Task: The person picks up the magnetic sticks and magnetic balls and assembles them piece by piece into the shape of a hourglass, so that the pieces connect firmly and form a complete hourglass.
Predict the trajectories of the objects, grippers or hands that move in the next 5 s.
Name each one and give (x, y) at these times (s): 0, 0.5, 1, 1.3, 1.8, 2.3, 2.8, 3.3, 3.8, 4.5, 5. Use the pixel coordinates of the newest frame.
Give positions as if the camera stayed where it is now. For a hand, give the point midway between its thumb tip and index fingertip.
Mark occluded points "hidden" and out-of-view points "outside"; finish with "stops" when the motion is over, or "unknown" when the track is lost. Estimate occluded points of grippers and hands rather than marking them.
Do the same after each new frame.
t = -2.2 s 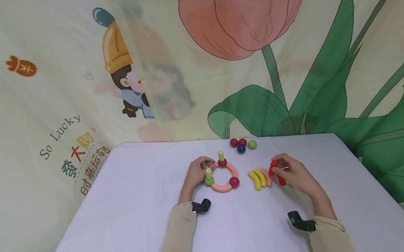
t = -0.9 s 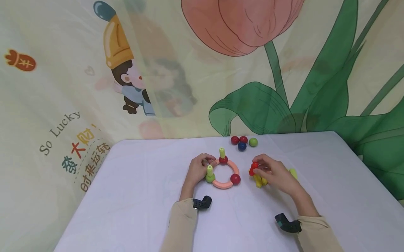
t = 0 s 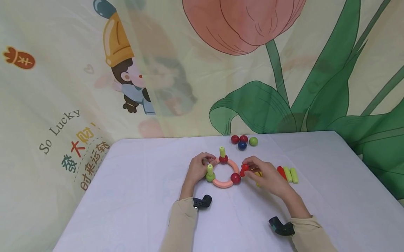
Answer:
right hand: (243, 171) (238, 171) (236, 171) (236, 172) (239, 168) (245, 160) (244, 151) (239, 148) (239, 151) (241, 150) (242, 149)

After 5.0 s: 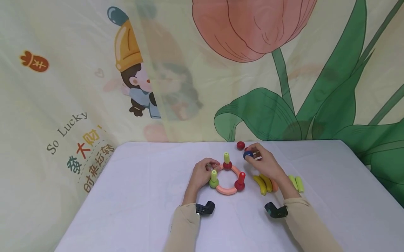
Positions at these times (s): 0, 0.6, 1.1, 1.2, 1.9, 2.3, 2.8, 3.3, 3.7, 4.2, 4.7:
blue magnetic ball: (248, 155) (247, 158) (245, 163) (245, 163) (243, 169) (243, 169) (239, 167) (235, 166) (233, 166) (229, 166) (228, 166)
left hand: (220, 167) (218, 166) (210, 163) (211, 165) (215, 173) (214, 175) (216, 175) (217, 174) stops
right hand: (246, 155) (246, 155) (245, 161) (244, 162) (241, 169) (241, 178) (239, 178) (236, 178) stops

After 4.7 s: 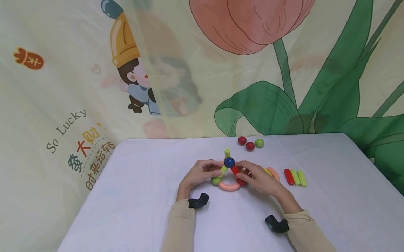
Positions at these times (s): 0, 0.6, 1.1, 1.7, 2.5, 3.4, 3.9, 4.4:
left hand: (222, 171) (224, 153) (228, 159) (227, 163) (218, 160) (218, 167) (224, 170) (226, 170)
right hand: (234, 173) (235, 173) (235, 174) (235, 174) (269, 165) (302, 173) (301, 174) (305, 176)

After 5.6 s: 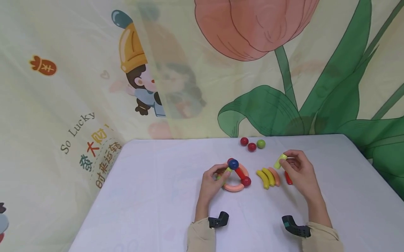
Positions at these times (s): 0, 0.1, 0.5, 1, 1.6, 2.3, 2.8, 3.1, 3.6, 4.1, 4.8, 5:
light green magnetic stick: (280, 161) (278, 160) (268, 158) (256, 157) (246, 155) (241, 156) (242, 155) (242, 155) (242, 155) (241, 156) (236, 155) (233, 155)
left hand: (229, 170) (229, 170) (228, 170) (229, 170) (229, 170) (229, 170) (228, 169) (221, 165) (225, 163) (228, 163) (222, 166) (218, 168)
right hand: (283, 157) (281, 157) (270, 155) (258, 153) (248, 152) (243, 152) (257, 153) (279, 156) (296, 165) (296, 170) (292, 172) (292, 172)

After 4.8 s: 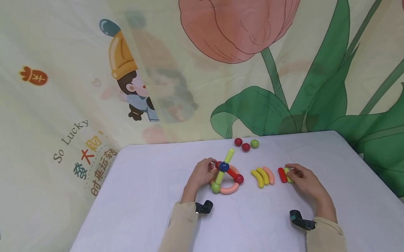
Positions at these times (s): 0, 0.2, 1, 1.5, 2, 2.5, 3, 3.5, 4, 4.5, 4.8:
light green magnetic stick: (220, 177) (218, 179) (222, 178) (223, 178) (226, 177) (228, 174) (228, 174) (229, 174) stops
light green magnetic stick: (229, 156) (226, 156) (225, 154) (221, 153) stops
light green magnetic stick: (288, 175) (288, 175) (289, 176) (289, 177) (290, 176) (291, 176) (292, 174) (287, 167) (273, 161) (262, 159) (258, 157)
left hand: (216, 167) (212, 169) (218, 169) (216, 169) (218, 170) (217, 172) (219, 165) (225, 164) stops
right hand: (285, 170) (285, 170) (287, 171) (289, 170) (290, 170) (290, 170) (294, 167) (290, 161) (276, 154) (265, 153) (261, 152)

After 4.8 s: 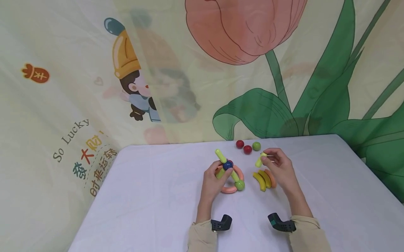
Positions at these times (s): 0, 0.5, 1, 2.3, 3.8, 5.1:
light green magnetic stick: (261, 160) (253, 157) (244, 155) (229, 153) stops
right hand: (264, 155) (255, 153) (246, 149) (229, 148) (228, 151) (247, 145)

